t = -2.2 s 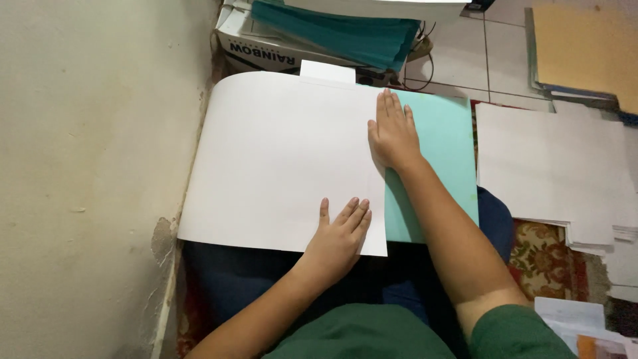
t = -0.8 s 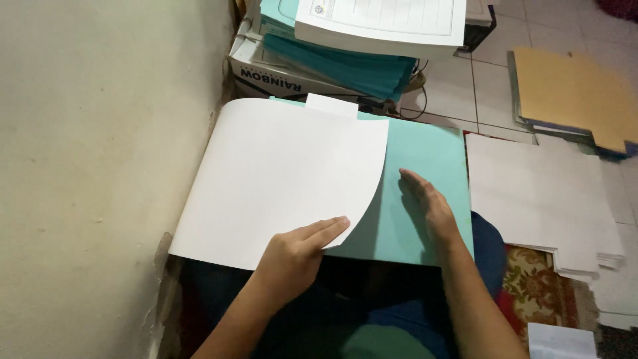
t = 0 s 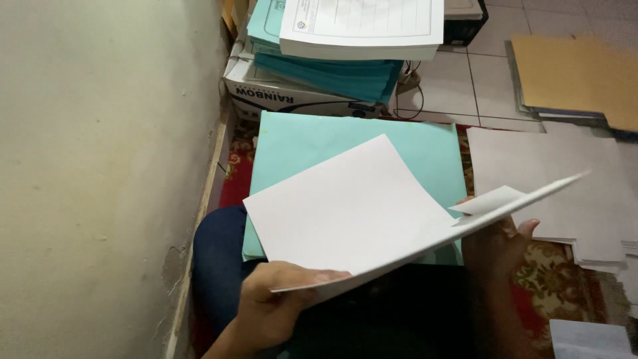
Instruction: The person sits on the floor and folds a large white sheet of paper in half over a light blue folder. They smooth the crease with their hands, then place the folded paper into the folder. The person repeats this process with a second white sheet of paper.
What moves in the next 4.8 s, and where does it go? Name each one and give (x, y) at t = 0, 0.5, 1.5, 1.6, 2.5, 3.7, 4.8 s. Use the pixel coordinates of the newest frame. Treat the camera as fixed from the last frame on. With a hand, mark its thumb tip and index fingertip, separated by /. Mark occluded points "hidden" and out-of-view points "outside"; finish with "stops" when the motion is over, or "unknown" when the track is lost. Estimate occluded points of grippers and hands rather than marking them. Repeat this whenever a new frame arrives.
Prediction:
large white folded paper with printed cover: (374, 224) (354, 188) stops
left hand: (314, 287)/(328, 277) (268, 163)/(261, 150) (350, 180)/(328, 153) (345, 177)/(330, 151) (342, 174)/(317, 150) (309, 224)/(284, 199) (296, 159)/(274, 138)
right hand: (537, 222)/(486, 200) (426, 186)/(444, 168) (364, 192)/(373, 164) (357, 195)/(356, 163) (410, 199)/(420, 172) (409, 189)/(424, 164) (397, 156)/(410, 133)

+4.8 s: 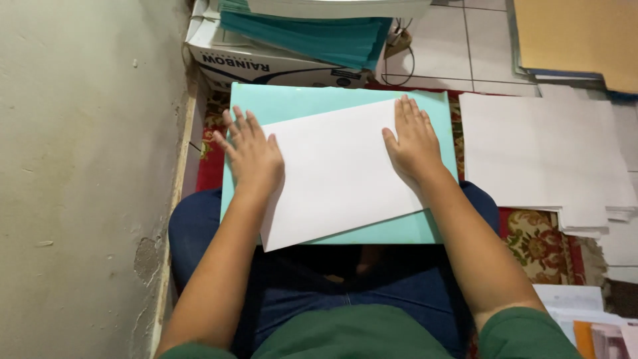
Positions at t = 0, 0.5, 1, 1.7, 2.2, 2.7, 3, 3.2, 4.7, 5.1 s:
left hand: (273, 136)/(247, 114) (289, 208)/(268, 179) (318, 118)/(297, 95) (289, 193)/(267, 167) (303, 166)/(281, 139) (291, 127)/(280, 104) (261, 138)/(246, 115) (261, 141)/(244, 118) (355, 223)/(359, 194) (346, 143)/(345, 119)
right hand: (383, 130)/(398, 103) (402, 193)/(423, 164) (326, 134)/(342, 104) (401, 168)/(421, 142) (359, 174)/(377, 140) (330, 128)/(336, 98) (381, 131)/(395, 102) (405, 179)/(417, 147) (387, 154)/(404, 126) (389, 153)/(405, 126)

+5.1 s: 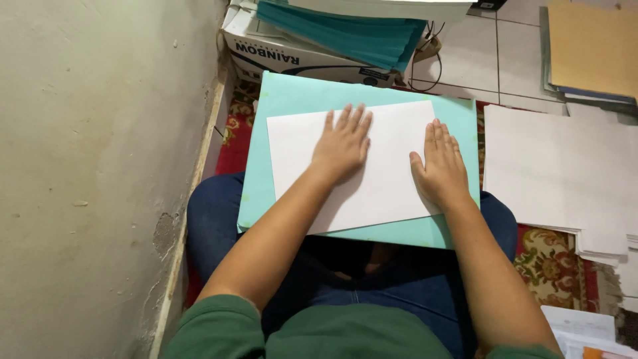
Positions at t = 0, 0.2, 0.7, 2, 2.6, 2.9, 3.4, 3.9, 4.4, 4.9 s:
large white folded paper with printed cover: (359, 167) (359, 167) (359, 167) (359, 167) (359, 167) (359, 167) (359, 167) (355, 180) (342, 133) (325, 166)
left hand: (369, 139)/(371, 116) (326, 122)/(310, 98) (308, 186)/(282, 159) (315, 130)/(304, 105) (321, 131)/(313, 105) (336, 134)/(336, 110) (310, 211)/(291, 176) (353, 247)/(326, 191) (325, 205)/(339, 194) (313, 200)/(311, 196)
right hand: (411, 153)/(429, 129) (412, 153)/(429, 128) (412, 154)/(430, 128) (414, 155)/(432, 131) (401, 124)/(418, 98) (341, 136)/(347, 107) (426, 202)/(450, 183) (445, 199)/(444, 199) (478, 276)/(424, 245) (408, 213)/(411, 188)

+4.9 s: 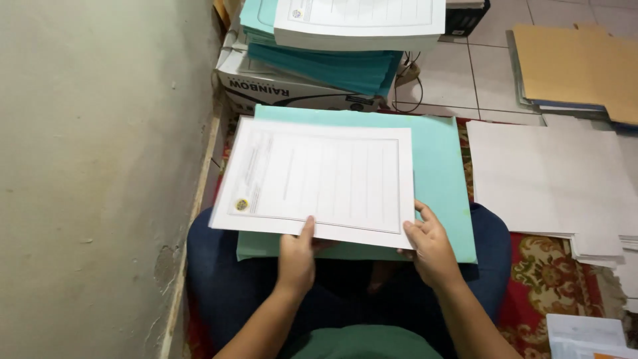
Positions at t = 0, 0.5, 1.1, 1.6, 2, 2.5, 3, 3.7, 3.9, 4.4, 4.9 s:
large white folded paper with printed cover: (321, 182) (396, 43) (371, 15) (366, 12) (364, 14) stops
left hand: (312, 217)/(309, 214) (277, 70)/(266, 53) (293, 23)/(281, 9) (305, 30)/(274, 8) (301, 28)/(276, 10) (301, 29)/(278, 12) (300, 28)/(279, 14) (300, 28)/(282, 14) (299, 27)/(284, 16) (300, 28)/(287, 18) (289, 24)/(286, 34)
right hand: (404, 222)/(404, 199) (487, 87)/(490, 56) (441, 12)/outside (433, 26)/(449, 5) (433, 28)/(446, 7) (426, 26)/(443, 8) (436, 30)/(446, 9) (438, 30)/(451, 14) (440, 31)/(453, 17) (438, 29)/(451, 14) (435, 25)/(435, 14)

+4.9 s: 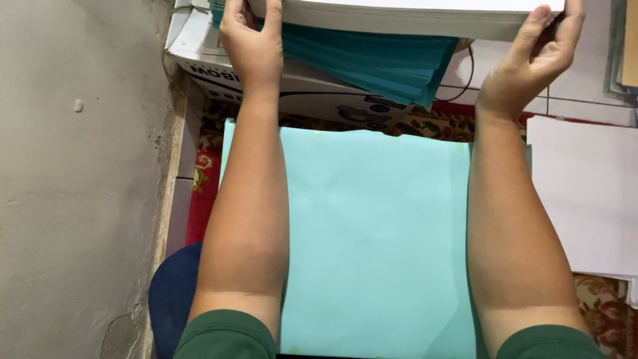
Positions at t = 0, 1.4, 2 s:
left hand: outside/(266, 8) (541, 234)/(545, 235) (548, 233)/(552, 233)
right hand: (549, 12)/outside (536, 235)/(534, 226) (525, 270)/(548, 252)

